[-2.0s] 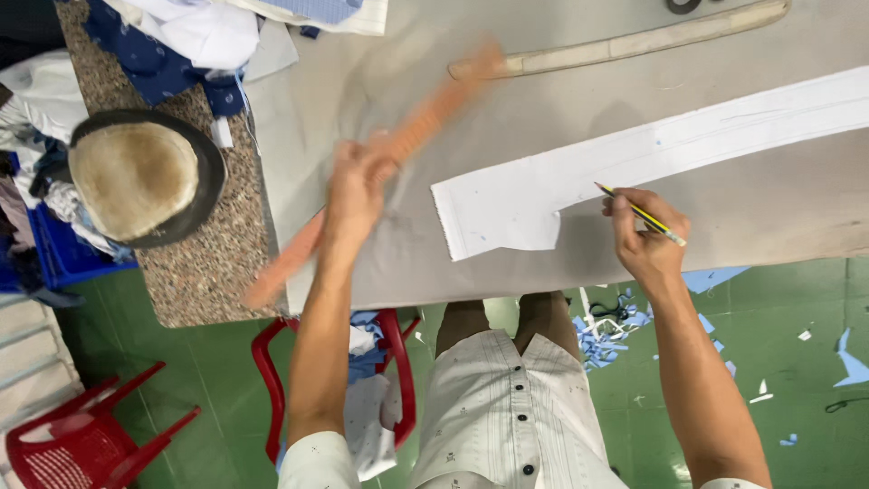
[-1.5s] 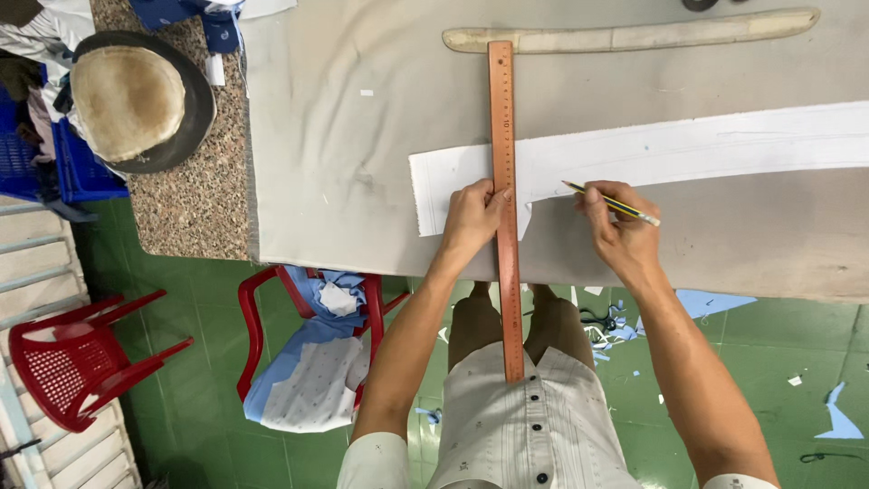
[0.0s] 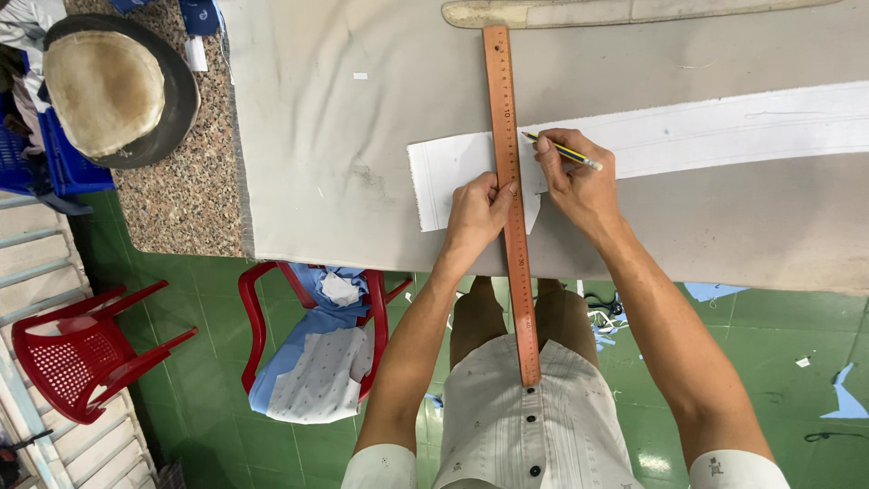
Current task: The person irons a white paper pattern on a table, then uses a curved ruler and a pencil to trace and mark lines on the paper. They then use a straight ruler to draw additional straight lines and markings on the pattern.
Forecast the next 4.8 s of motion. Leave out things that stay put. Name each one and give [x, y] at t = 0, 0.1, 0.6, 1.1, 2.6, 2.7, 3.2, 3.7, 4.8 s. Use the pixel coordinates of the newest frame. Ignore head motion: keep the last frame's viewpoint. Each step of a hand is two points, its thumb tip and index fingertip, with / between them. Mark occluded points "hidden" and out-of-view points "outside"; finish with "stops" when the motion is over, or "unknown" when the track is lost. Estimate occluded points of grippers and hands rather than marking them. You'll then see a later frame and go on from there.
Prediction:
straight orange-brown wooden ruler: [512, 205] [512, 204] [512, 205] [513, 205] [369, 224] [367, 223] [363, 222] [367, 221] [459, 238]
yellow and black pencil: [562, 151] [561, 150] [557, 147] [555, 150] [675, 221] [673, 219] [672, 220] [673, 220] [624, 238]
left hand: [509, 184]/[503, 197] [508, 184]/[504, 197] [507, 185]/[504, 197] [509, 186]/[503, 200] [407, 228]/[416, 206] [405, 226]/[415, 209] [403, 225]/[412, 208] [403, 220]/[412, 207] [416, 250]/[423, 270]
right hand: [541, 141]/[539, 140] [540, 139]/[538, 139] [535, 138]/[533, 136] [536, 143]/[533, 144] [652, 214]/[684, 193] [650, 211]/[679, 192] [651, 212]/[674, 194] [650, 212]/[673, 194] [598, 257]/[606, 223]

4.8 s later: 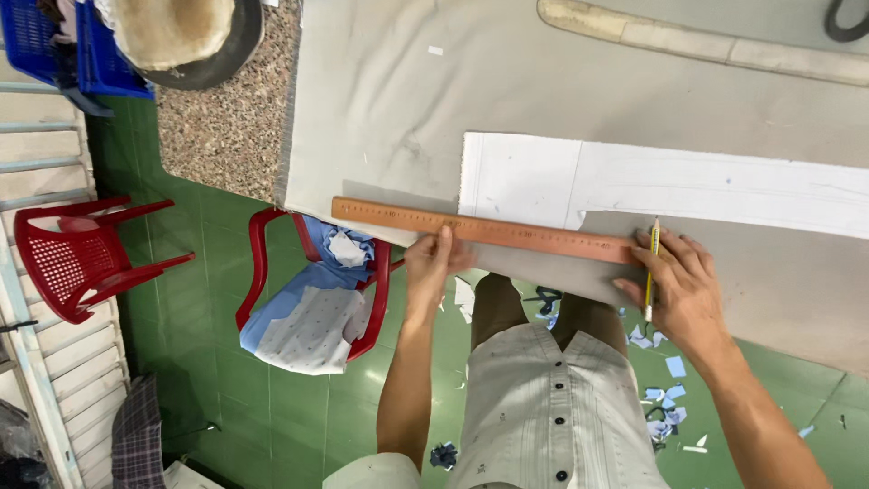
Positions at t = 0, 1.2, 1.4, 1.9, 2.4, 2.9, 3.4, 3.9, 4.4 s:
straight orange-brown wooden ruler: [489, 231] [492, 231] [492, 229] [485, 228] [467, 222] [491, 231] [459, 245] [335, 279] [393, 164]
yellow and black pencil: [652, 269] [657, 262] [657, 263] [600, 227] [485, 208] [725, 244] [618, 315] [669, 278] [680, 307]
left hand: [444, 233]/[445, 253] [473, 230]/[397, 210] [477, 228]/[397, 209] [479, 227]/[400, 205] [478, 225]/[396, 203] [475, 229]/[396, 208] [443, 236]/[409, 240] [338, 283]/[317, 276] [424, 177]/[433, 161]
right hand: [621, 280]/[639, 251] [638, 259]/[639, 247] [646, 263]/[644, 245] [581, 226]/[586, 220] [485, 224]/[499, 213] [683, 244]/[676, 241] [607, 312]/[596, 296] [649, 262]/[641, 253] [667, 280]/[658, 282]

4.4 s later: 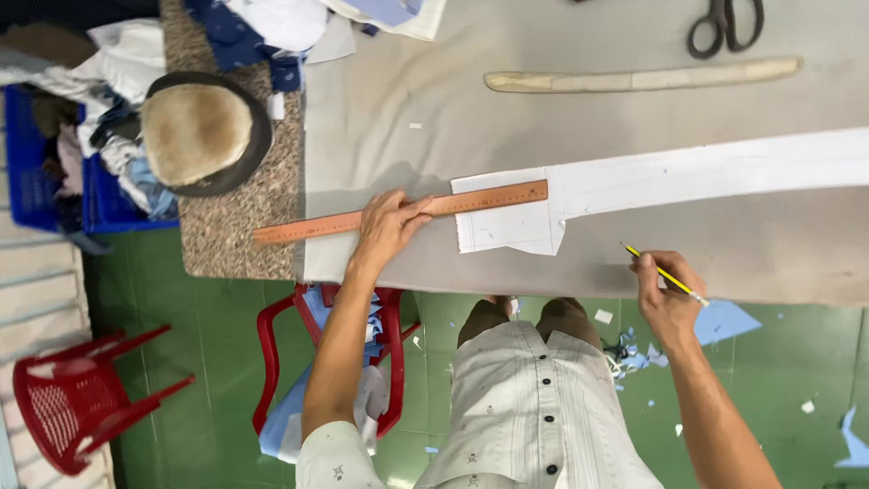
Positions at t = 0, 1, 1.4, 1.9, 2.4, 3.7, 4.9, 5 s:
straight orange-brown wooden ruler: [401, 213] [401, 203] [403, 203] [338, 223] [386, 325] [545, 328] [531, 337] [523, 340]
yellow and black pencil: [664, 273] [491, 227] [493, 236] [662, 287] [666, 245] [594, 184] [649, 165] [653, 165]
left hand: [427, 219]/[432, 204] [425, 208]/[431, 194] [426, 209]/[432, 194] [358, 240]/[343, 224] [369, 309]/[363, 289] [553, 298]/[535, 281] [534, 303]/[517, 288] [524, 307]/[507, 291]
right hand: [646, 254]/[640, 257] [475, 220]/[476, 219] [474, 232]/[476, 232] [648, 266]/[641, 258] [632, 232]/[626, 225] [567, 194]/[569, 199] [617, 167]/[618, 174] [623, 168]/[624, 174]

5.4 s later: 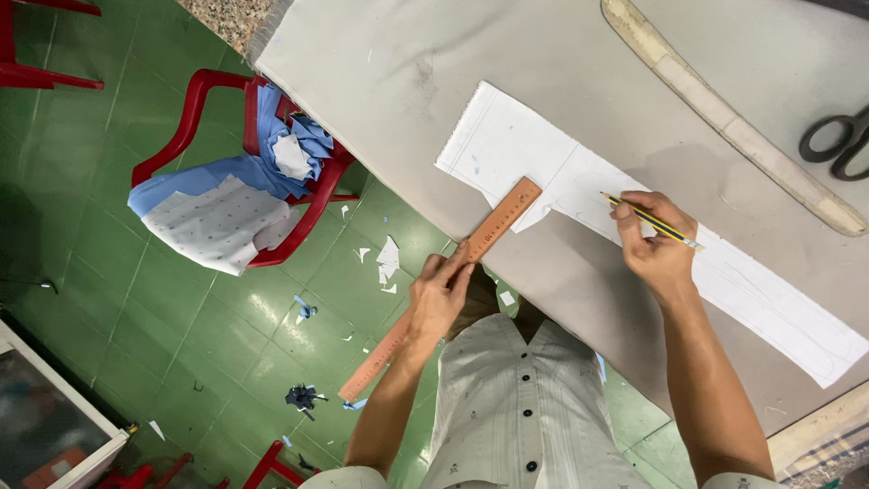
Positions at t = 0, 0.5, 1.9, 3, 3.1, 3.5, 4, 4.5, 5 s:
straight orange-brown wooden ruler: [439, 291] [450, 291] [452, 279] [379, 253] [381, 252] [387, 249] [388, 248] [386, 251] [437, 187]
yellow and black pencil: [650, 220] [604, 201] [667, 196] [586, 168] [557, 158] [498, 138] [504, 135] [496, 140] [695, 224]
left hand: [469, 268]/[466, 245] [477, 269]/[472, 245] [476, 261]/[470, 239] [404, 233]/[395, 210] [406, 233]/[398, 210] [410, 232]/[402, 208] [413, 230]/[405, 206] [413, 230]/[407, 206] [378, 155]/[382, 157]
right hand: [623, 205]/[621, 203] [577, 192]/[569, 195] [632, 180]/[628, 184] [558, 153]/[555, 156] [529, 146]/[526, 146] [474, 136]/[473, 139] [477, 132]/[478, 133] [475, 132]/[472, 134] [672, 206]/[668, 194]

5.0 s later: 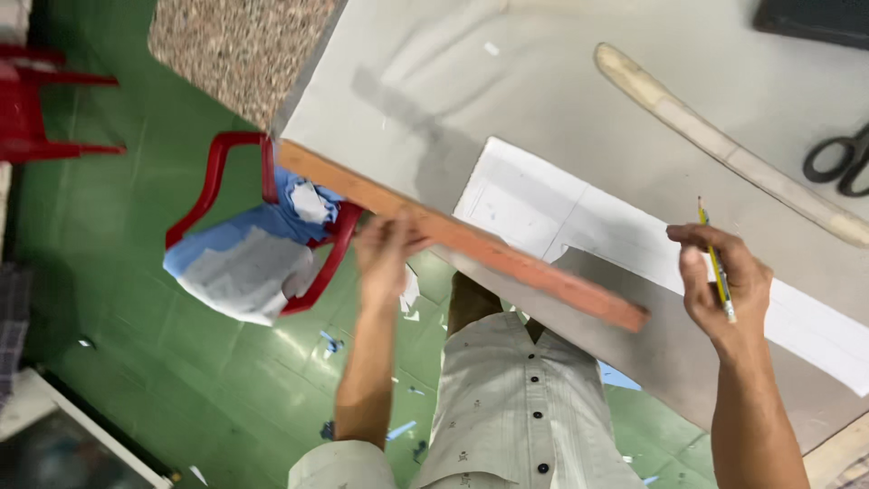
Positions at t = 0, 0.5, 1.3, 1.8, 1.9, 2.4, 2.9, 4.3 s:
straight orange-brown wooden ruler: [462, 236] [517, 218] [521, 217] [520, 217] [519, 218] [515, 218] stops
yellow and black pencil: [716, 259] [662, 291] stops
left hand: [404, 213]/[408, 213] [492, 215]/[431, 170] [500, 206]/[439, 172] stops
right hand: [691, 244]/[686, 232] [628, 285]/[652, 268] [631, 287]/[652, 276] [632, 286]/[650, 276] [630, 286]/[650, 276] [630, 287]/[650, 280] [631, 287]/[649, 279] [638, 286]/[651, 274]

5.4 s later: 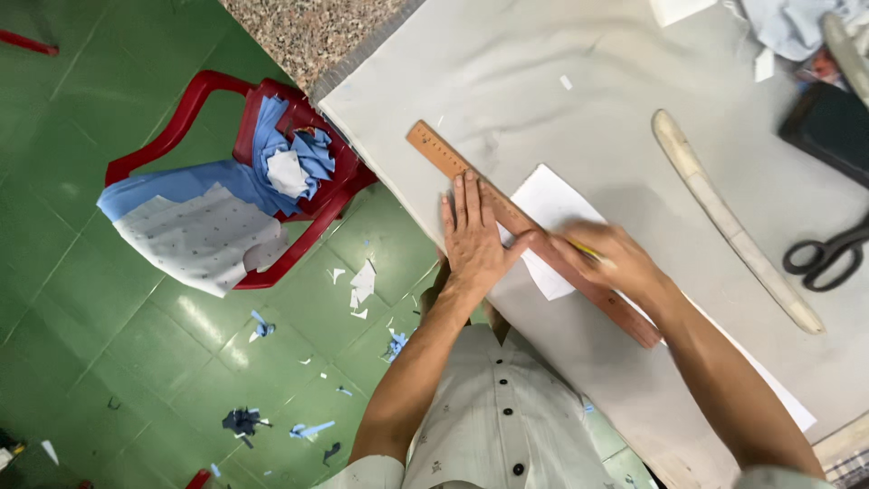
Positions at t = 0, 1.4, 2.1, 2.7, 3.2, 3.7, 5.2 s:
straight orange-brown wooden ruler: [532, 235] [470, 182] [468, 174] [479, 324] [512, 333] [513, 335] [450, 286]
yellow and black pencil: [584, 249] [646, 358] [621, 348] [672, 287] [669, 263] [664, 257] [596, 201]
left hand: [536, 240]/[483, 183] [459, 213]/[469, 220] [497, 199]/[520, 188] [509, 309]/[512, 282] [530, 324]/[530, 300] [532, 323]/[532, 299] [469, 278]/[467, 252]
right hand: [558, 250]/[557, 246] [640, 338]/[646, 329] [627, 325]/[634, 322] [649, 268]/[643, 268] [639, 252]/[638, 253] [642, 250]/[641, 252] [570, 195]/[567, 194]

